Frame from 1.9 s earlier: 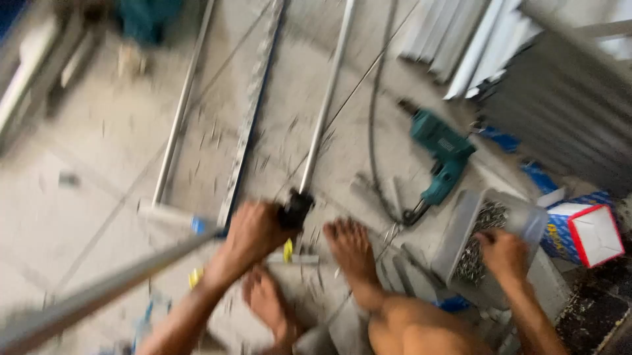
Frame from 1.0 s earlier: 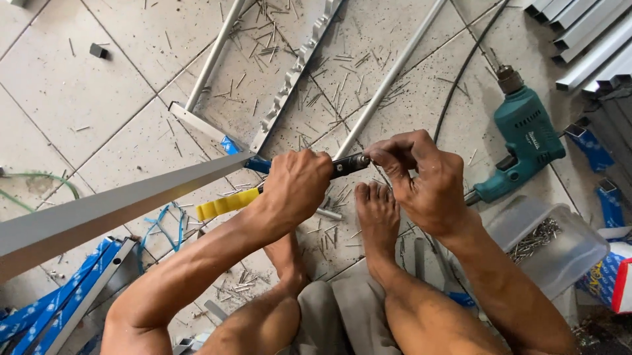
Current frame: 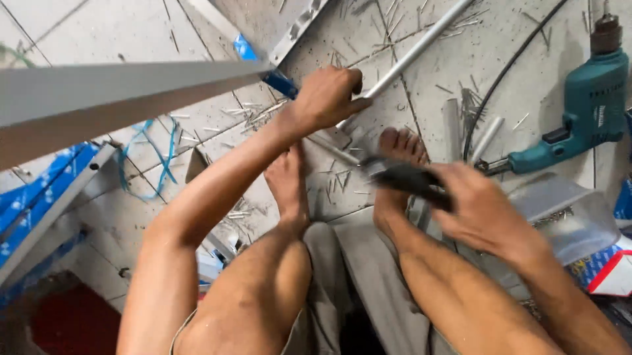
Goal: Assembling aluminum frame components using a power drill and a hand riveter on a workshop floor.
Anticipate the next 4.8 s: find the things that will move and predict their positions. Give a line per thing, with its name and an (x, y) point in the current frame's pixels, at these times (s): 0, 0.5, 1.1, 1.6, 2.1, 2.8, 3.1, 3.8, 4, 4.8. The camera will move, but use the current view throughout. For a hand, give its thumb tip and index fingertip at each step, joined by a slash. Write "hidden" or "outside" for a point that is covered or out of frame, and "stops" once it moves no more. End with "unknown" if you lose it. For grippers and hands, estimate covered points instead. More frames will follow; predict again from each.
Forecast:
hand riveter with yellow grips: (415, 181) (389, 174) (372, 161) (376, 161) (363, 177) (374, 177) (382, 169) (362, 159) (360, 161) (348, 141)
left hand: (365, 102)/(351, 93) (362, 118)/(356, 108) (357, 117)/(348, 109) (357, 116)/(350, 108) (367, 126)/(351, 100) (366, 116)/(362, 106) (358, 115)/(363, 102) (355, 108)/(351, 102) (359, 104)/(350, 103) (351, 97)/(350, 90)
right hand: (438, 208)/(427, 166) (410, 192)/(410, 163) (399, 174)/(395, 139) (390, 187)/(387, 183) (391, 191)/(385, 163) (398, 197)/(402, 172) (409, 193)/(397, 172) (365, 161)/(364, 151) (366, 165)/(351, 154) (334, 160)/(357, 137)

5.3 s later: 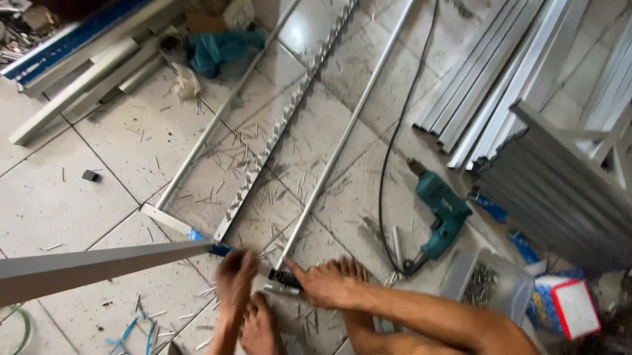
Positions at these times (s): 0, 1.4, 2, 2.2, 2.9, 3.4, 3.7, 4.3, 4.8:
hand riveter with yellow grips: (293, 281) (305, 287) (305, 279) (304, 281) (306, 283) (299, 281) (295, 261) (299, 275) (288, 294)
left hand: (253, 256)/(256, 255) (263, 272)/(287, 271) (262, 268)/(285, 266) (263, 269)/(281, 270) (264, 268)/(287, 268) (254, 260)/(285, 258) (303, 262)/(300, 256) (303, 290)/(300, 272) (289, 310)/(283, 297)
right hand: (282, 297)/(289, 256) (340, 294)/(331, 284) (340, 291)/(333, 279) (340, 286)/(333, 278) (342, 300)/(333, 280) (305, 301)/(327, 292) (333, 286)/(336, 305) (446, 287)/(450, 285) (480, 286)/(486, 273)

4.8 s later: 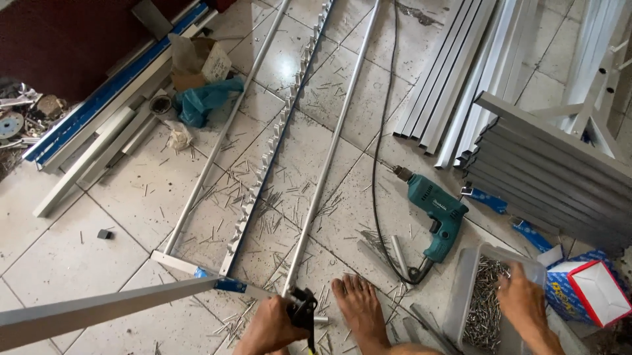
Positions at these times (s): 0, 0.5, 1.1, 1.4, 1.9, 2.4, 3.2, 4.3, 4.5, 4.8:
hand riveter with yellow grips: (302, 316) (297, 317) (297, 321) (299, 319) (299, 325) (345, 220) (175, 249) (185, 241) stops
blind rivet: hidden (298, 289) (278, 306) (279, 305) hidden hidden hidden hidden hidden hidden
left hand: (305, 331)/(297, 320) (311, 323)/(302, 320) (308, 320)/(294, 310) (314, 324)/(302, 307) (319, 322)/(306, 308) (281, 311)/(282, 303) (192, 245)/(182, 249) stops
right hand: (501, 281)/(505, 266) (307, 290)/(299, 284) (287, 306)/(279, 306) (289, 303)/(283, 303) (302, 320)/(286, 296) (337, 238)/(334, 230) (180, 262)/(182, 248) (188, 250)/(190, 240) stops

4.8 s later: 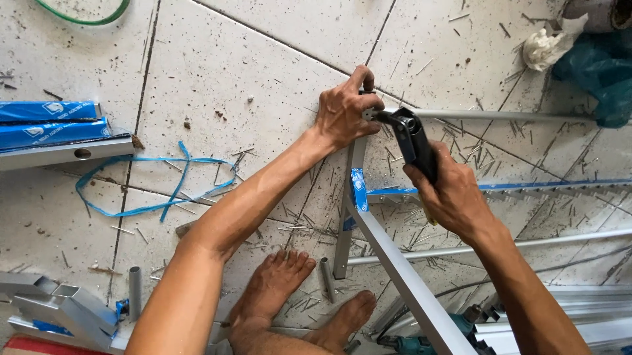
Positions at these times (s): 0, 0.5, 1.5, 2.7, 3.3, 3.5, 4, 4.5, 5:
hand riveter with yellow grips: (418, 151) (406, 147) (392, 152) (402, 167) (395, 161) (405, 164) (400, 167) (405, 148) (422, 311)
left hand: (380, 113)/(377, 108) (385, 113)/(374, 106) (364, 121)/(389, 131) (349, 129)/(386, 137) (350, 126)/(385, 136) (350, 124)/(386, 135) (349, 129)/(384, 141) (384, 130)/(412, 143) (374, 139)/(377, 105)
right hand: (409, 168)/(414, 150) (417, 155)/(415, 138) (402, 179)/(406, 121) (424, 206)/(437, 205) (414, 192)/(424, 187) (424, 214)/(436, 200) (416, 215)/(432, 170) (410, 187)/(419, 182) (422, 339)/(432, 329)

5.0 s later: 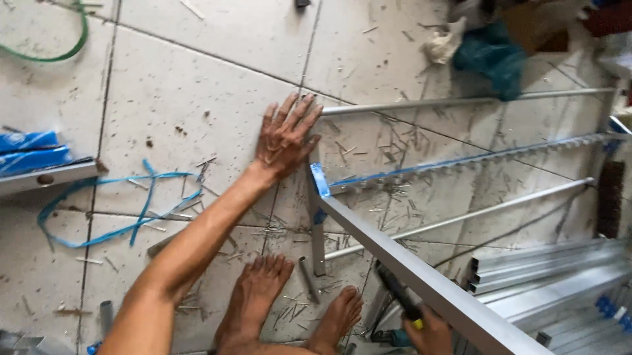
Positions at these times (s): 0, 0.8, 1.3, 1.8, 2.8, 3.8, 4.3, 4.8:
hand riveter with yellow grips: (400, 296) (508, 251) stops
teal power drill: (400, 338) (400, 338) (400, 338) (400, 338) (400, 338) (400, 338) (400, 338) (396, 303)
aluminum rack frame: (323, 197) (323, 197) (323, 197) (314, 198) (320, 183) (312, 187) (307, 175) (294, 165)
small aluminum bracket: hidden hidden (449, 92) (357, 169) (292, 158) (302, 160) hidden hidden
left hand: (322, 135)/(319, 105) (313, 136)/(317, 104) (316, 135)/(319, 107) (328, 210)/(302, 171) (303, 184)/(290, 185) (297, 173)/(296, 169) (297, 163)/(297, 152) (285, 151)/(278, 143)
right hand: (405, 323)/(412, 311) (430, 40)/(446, 37) (453, 88)/(467, 69) (352, 174)/(358, 157) (296, 160)/(293, 153) (293, 155)/(310, 139) (393, 309)/(402, 311) (389, 308)/(379, 319)

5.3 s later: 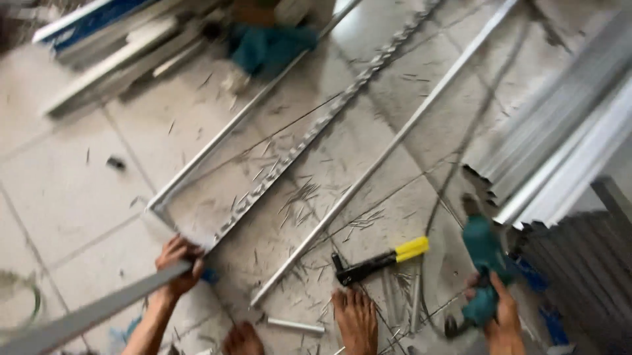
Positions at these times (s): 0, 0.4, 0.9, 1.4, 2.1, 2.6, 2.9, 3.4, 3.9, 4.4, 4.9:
teal power drill: (487, 254) (422, 229) (269, 236) (270, 233) (222, 230) (210, 233) (207, 236) (201, 236) (200, 237) (198, 241) (197, 242)
aluminum rack frame: (200, 258) (202, 263) (200, 272) stops
left hand: (201, 258)/(200, 255) (208, 263)/(206, 259) (210, 269)/(206, 268) stops
right hand: (495, 271)/(480, 268) (344, 306)/(348, 292) (306, 258)/(297, 222) (307, 256)/(298, 218) (272, 245)/(255, 210) (264, 247)/(238, 211) (266, 245)/(235, 211) (260, 244)/(227, 213) (262, 247)/(227, 217) (266, 252)/(225, 221) (266, 251)/(224, 221)

